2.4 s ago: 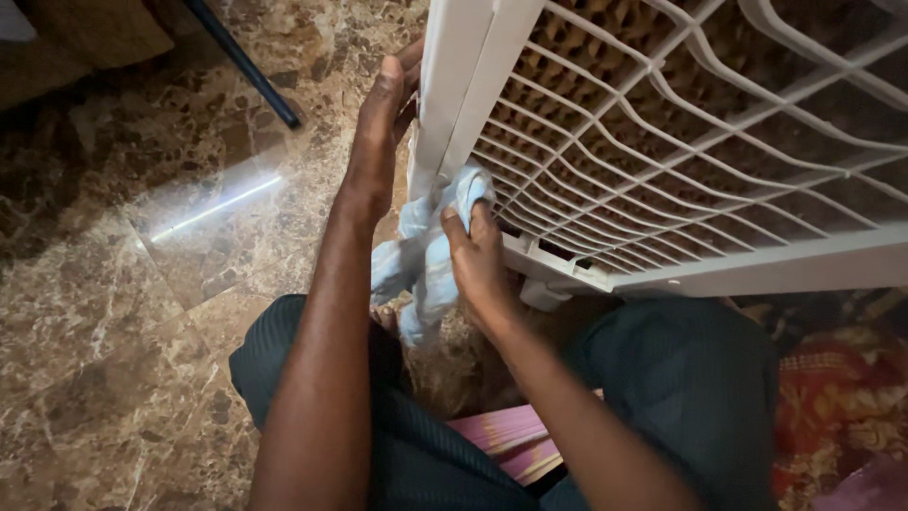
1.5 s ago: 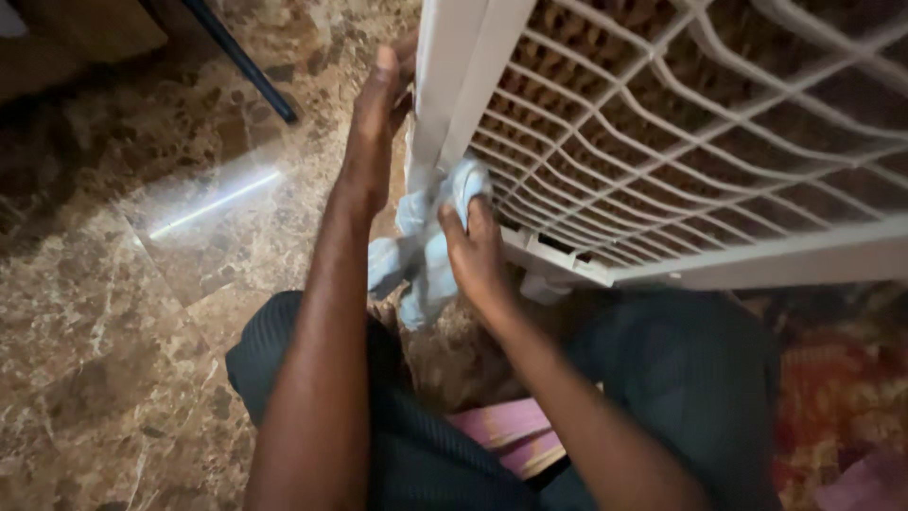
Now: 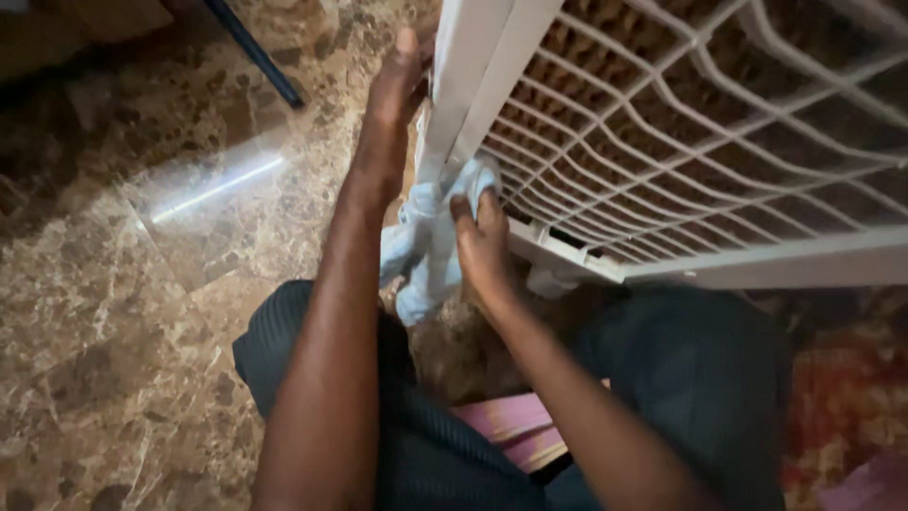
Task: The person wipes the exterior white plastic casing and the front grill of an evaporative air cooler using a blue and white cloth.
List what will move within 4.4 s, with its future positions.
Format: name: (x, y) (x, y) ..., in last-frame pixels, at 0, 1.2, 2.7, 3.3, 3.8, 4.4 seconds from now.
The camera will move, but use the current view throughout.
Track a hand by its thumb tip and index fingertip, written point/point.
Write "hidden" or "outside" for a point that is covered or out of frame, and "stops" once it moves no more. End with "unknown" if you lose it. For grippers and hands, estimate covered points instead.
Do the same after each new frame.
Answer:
blue and white striped cloth: (430, 238) (437, 236) (429, 242) (436, 250) stops
left hand: (403, 46)/(445, 7) (408, 48)/(448, 1) (406, 46)/(445, 7) (483, 88)/(441, 16) (506, 106)/(439, 18) (506, 104)/(440, 13)
right hand: (454, 198)/(455, 186) (461, 206)/(472, 184) (456, 213)/(460, 193) (454, 211)/(461, 207) (453, 206)/(469, 195) (453, 219)/(464, 207)

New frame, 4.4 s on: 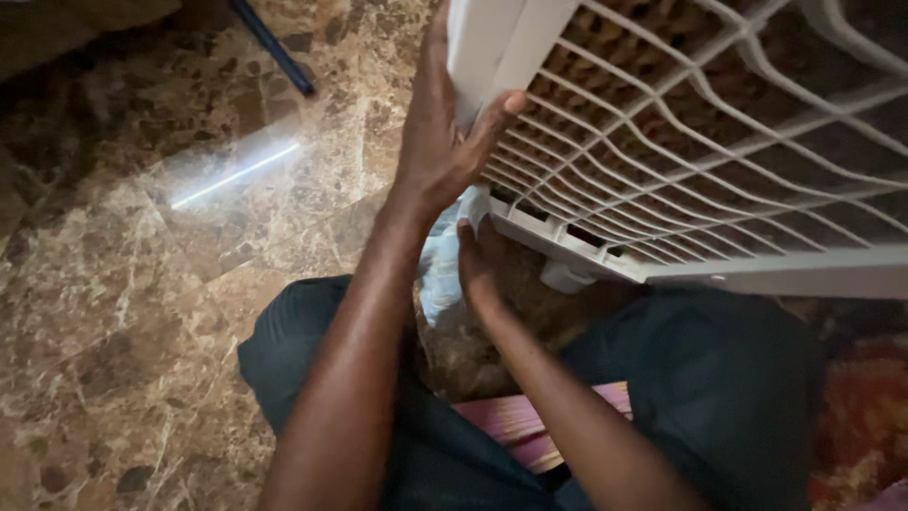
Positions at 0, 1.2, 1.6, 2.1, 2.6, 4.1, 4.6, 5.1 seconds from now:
blue and white striped cloth: (445, 255) (597, 274) outside outside outside outside outside outside
left hand: (519, 107)/(449, 9) (510, 125)/(428, 6) (504, 112)/outside (503, 114)/(444, 0) (662, 69)/outside unknown
right hand: (461, 219)/(473, 205) (699, 272)/(704, 254) unknown

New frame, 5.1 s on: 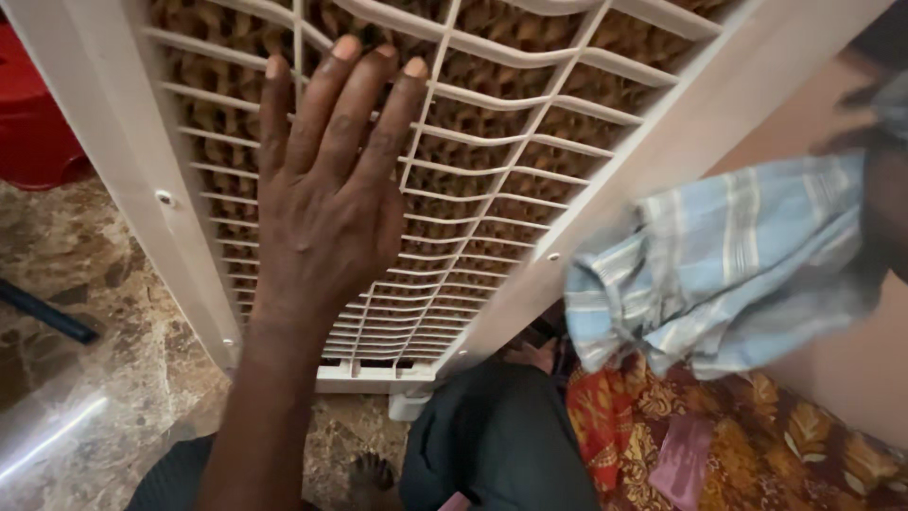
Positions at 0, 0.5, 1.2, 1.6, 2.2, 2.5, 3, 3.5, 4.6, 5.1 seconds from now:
blue and white striped cloth: (731, 270) (795, 301) (705, 210) (712, 202) (723, 195) (714, 204) (675, 228) (669, 213) (649, 253) (645, 234)
left hand: (370, 150)/(414, 67) (369, 151)/(418, 68) (374, 156)/(418, 79) (377, 144)/(423, 69) (367, 147)/(419, 60) (380, 143)/(430, 63) (371, 148)/(421, 68) (361, 146)/(425, 60) (336, 147)/(393, 51) (331, 150)/(375, 59)
right hand: (804, 118)/(818, 67) (825, 152)/(849, 105) (733, 76)/(743, 33) (709, 93)/(711, 60) (693, 112)/(693, 84) (691, 116)/(694, 87) (690, 120)/(694, 94) (694, 133)/(697, 109) (679, 105)/(694, 78) (676, 98)/(677, 75)

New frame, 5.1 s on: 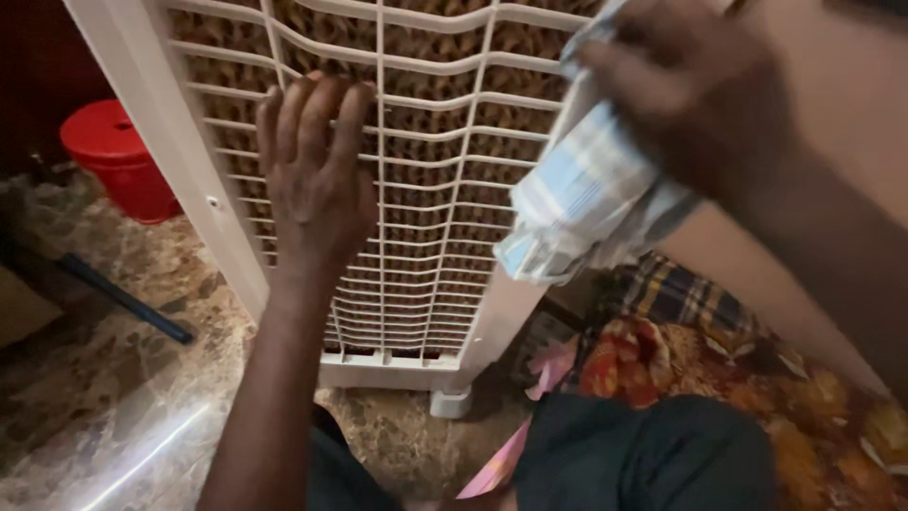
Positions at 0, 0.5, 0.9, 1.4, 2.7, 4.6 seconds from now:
blue and white striped cloth: (589, 192) (565, 190) (573, 209) (557, 243) (579, 240) (545, 286)
right hand: (594, 74)/(586, 56) (598, 91)/(584, 50) (576, 110)/(573, 89) (575, 147)/(565, 117) (575, 162)/(571, 144) (581, 216)/(557, 183)

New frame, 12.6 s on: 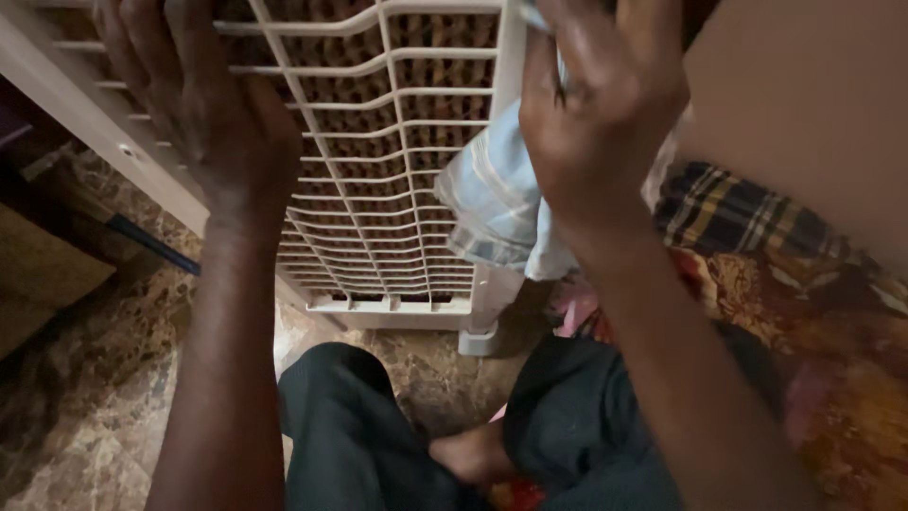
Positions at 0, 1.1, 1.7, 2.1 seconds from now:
blue and white striped cloth: (508, 192) (484, 303) (469, 261) (490, 247)
left hand: (223, 76)/outside (305, 102)/(258, 42) (443, 242)/(441, 207) (474, 212)/(466, 192)
right hand: (544, 28)/outside (514, 255)/(514, 241) (524, 240)/(547, 196) (558, 136)/(663, 63)

